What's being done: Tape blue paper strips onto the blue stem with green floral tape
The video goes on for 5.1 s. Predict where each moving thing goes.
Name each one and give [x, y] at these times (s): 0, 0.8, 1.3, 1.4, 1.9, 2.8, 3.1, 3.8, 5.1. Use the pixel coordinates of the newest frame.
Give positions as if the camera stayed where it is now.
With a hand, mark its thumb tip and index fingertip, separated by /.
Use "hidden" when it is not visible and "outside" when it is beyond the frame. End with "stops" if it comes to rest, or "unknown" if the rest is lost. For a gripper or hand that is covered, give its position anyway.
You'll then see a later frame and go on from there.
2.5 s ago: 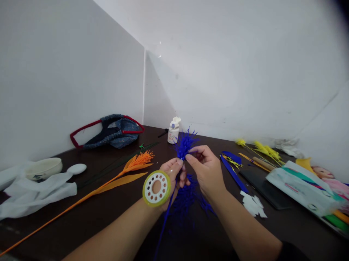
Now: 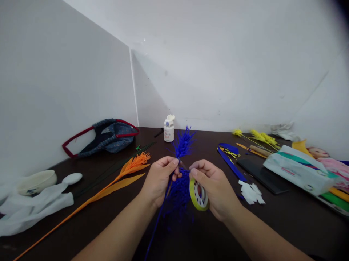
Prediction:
blue paper wheat stalk: [178, 159] [174, 157] [170, 156] [170, 155] [171, 155] [171, 157] [171, 156] [173, 156] [185, 169]
yellow-green tape roll with white core: [199, 194] [147, 187] [143, 180] [143, 180] [145, 180] [144, 181] [143, 181] [145, 181] [193, 199]
small blue paper strip: hidden hidden hidden [200, 176] [205, 166] [179, 149] [182, 150] [175, 155] hidden
left hand: [180, 159]/[180, 165] [177, 158]/[175, 165] [172, 154]/[171, 161] [173, 154]/[171, 161] [173, 156]/[172, 161] [172, 156]/[172, 162] [171, 155]/[172, 162] [174, 157]/[174, 164] [184, 168]/[181, 180]
right hand: [190, 170]/[192, 172] [153, 224]/[156, 178] [204, 173]/[198, 173] [203, 176]/[198, 174] [202, 169]/[201, 170] [178, 155]/[179, 152] [181, 155]/[181, 151] [182, 157]/[174, 159] [185, 172]/[187, 174]

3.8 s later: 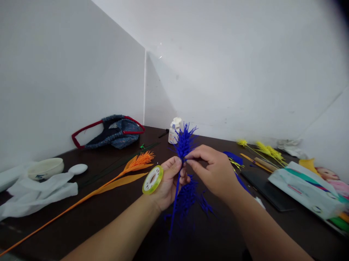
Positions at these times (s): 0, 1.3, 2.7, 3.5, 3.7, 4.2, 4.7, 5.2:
blue paper wheat stalk: [182, 159] [192, 172] [181, 159] [171, 152] [173, 154] [179, 157] [183, 161] [184, 162]
yellow-green tape roll with white core: [153, 180] [199, 204] [196, 199] [148, 177] [150, 179] [156, 183] [159, 187] [162, 189]
small blue paper strip: hidden hidden hidden [205, 197] [205, 198] [208, 189] [205, 173] [194, 177]
left hand: [183, 159]/[182, 166] [192, 171]/[188, 183] [183, 159]/[180, 166] [171, 151]/[173, 156] [173, 153]/[175, 157] [181, 160]/[181, 161] [185, 161]/[184, 166] [188, 163]/[186, 169]
right hand: [192, 160]/[184, 161] [192, 175]/[193, 178] [193, 180]/[195, 178] [211, 193]/[206, 194] [207, 197]/[204, 197] [208, 187]/[203, 181] [205, 173]/[206, 167] [199, 178]/[195, 176]

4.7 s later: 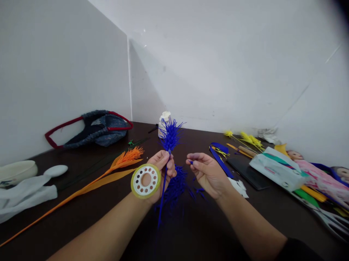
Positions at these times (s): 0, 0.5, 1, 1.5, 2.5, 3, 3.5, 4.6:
blue paper wheat stalk: [169, 153] [171, 154] [174, 158] [171, 155] [165, 152] stops
yellow-green tape roll with white core: [146, 181] [148, 182] [168, 196] [170, 194] [140, 182] [142, 182] [141, 182] [149, 186]
small blue paper strip: [191, 162] [180, 167] [179, 161] [181, 163] [172, 149] [173, 143] [170, 145] [168, 146]
left hand: [171, 153]/[171, 158] [174, 155]/[173, 161] [179, 157]/[175, 165] [175, 154]/[172, 163] [168, 150]/[167, 158] [169, 152]/[170, 161] [170, 150]/[168, 161] [173, 152]/[169, 163]
right hand: [191, 162]/[193, 157] [185, 168]/[181, 167] [185, 162]/[180, 161] [178, 167]/[180, 163] [171, 153]/[171, 152] [171, 147]/[173, 148] stops

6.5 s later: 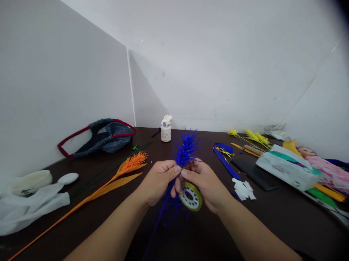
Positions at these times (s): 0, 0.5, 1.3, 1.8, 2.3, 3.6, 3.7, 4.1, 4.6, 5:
blue paper wheat stalk: [181, 167] [172, 159] [162, 153] [167, 156] [169, 157] [172, 158] [172, 158] [173, 159] [181, 168] [185, 170]
yellow-green tape roll with white core: [190, 196] [203, 177] [138, 174] [145, 176] [146, 178] [146, 179] [146, 179] [153, 184] [183, 195] [193, 196]
small blue paper strip: hidden hidden hidden [204, 191] [200, 163] [174, 155] [174, 155] [175, 155] hidden hidden
left hand: [182, 166]/[180, 179] [174, 160]/[176, 170] [163, 152]/[167, 162] [169, 154]/[171, 162] [170, 155]/[173, 165] [173, 158]/[177, 169] [172, 158]/[178, 169] [176, 160]/[178, 172] [181, 170]/[175, 182] [187, 169]/[185, 184]
right hand: [180, 174]/[182, 171] [197, 168]/[196, 163] [197, 165]/[192, 166] [210, 192]/[206, 192] [199, 163]/[196, 159] [180, 158]/[176, 157] [180, 158]/[176, 157] [182, 156]/[181, 154] [183, 177]/[182, 170] [185, 173]/[189, 177]

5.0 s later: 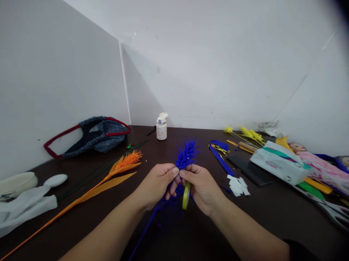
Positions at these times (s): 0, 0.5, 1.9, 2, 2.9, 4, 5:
blue paper wheat stalk: [179, 169] [181, 168] [160, 154] stops
yellow-green tape roll with white core: [187, 195] [190, 197] [133, 183] [135, 182] stops
small blue paper strip: hidden hidden hidden hidden [194, 194] [170, 148] [165, 149]
left hand: [181, 167]/[179, 183] [184, 169]/[180, 179] [162, 155]/[163, 162] [159, 154]/[162, 161] [162, 154]/[162, 161] [160, 153]/[161, 160] [163, 154]/[162, 163]
right hand: [179, 172]/[184, 176] [179, 170]/[188, 177] [148, 202]/[142, 185] [165, 186]/[157, 176] [201, 193]/[196, 196] [169, 153]/[168, 149] [167, 153]/[165, 150]

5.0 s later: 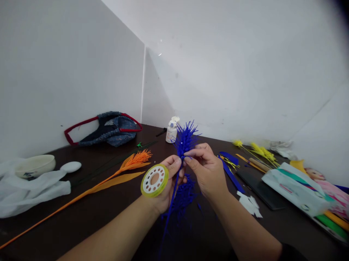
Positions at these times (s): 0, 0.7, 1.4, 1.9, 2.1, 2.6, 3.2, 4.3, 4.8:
blue paper wheat stalk: [182, 158] [187, 168] [198, 175] [199, 175] [198, 175] [188, 165] [179, 159] [175, 153] [177, 156]
yellow-green tape roll with white core: [155, 181] [195, 198] [207, 206] [211, 210] [209, 209] [206, 199] [159, 201] [155, 163] [157, 163]
small blue paper strip: hidden hidden hidden hidden hidden hidden hidden [219, 209] [215, 186]
left hand: [184, 158]/[181, 167] [186, 170]/[183, 177] [198, 176]/[195, 192] [201, 176]/[201, 193] [200, 176]/[201, 191] [191, 166]/[192, 179] [181, 154]/[180, 167] [177, 152]/[180, 161] [180, 154]/[182, 163]
right hand: [187, 158]/[186, 155] [187, 177]/[187, 174] [199, 178]/[206, 186] [199, 177]/[205, 183] [199, 177]/[205, 181] [201, 176]/[202, 181] [157, 209]/[163, 190] [221, 212]/[214, 209] [215, 188]/[213, 188]

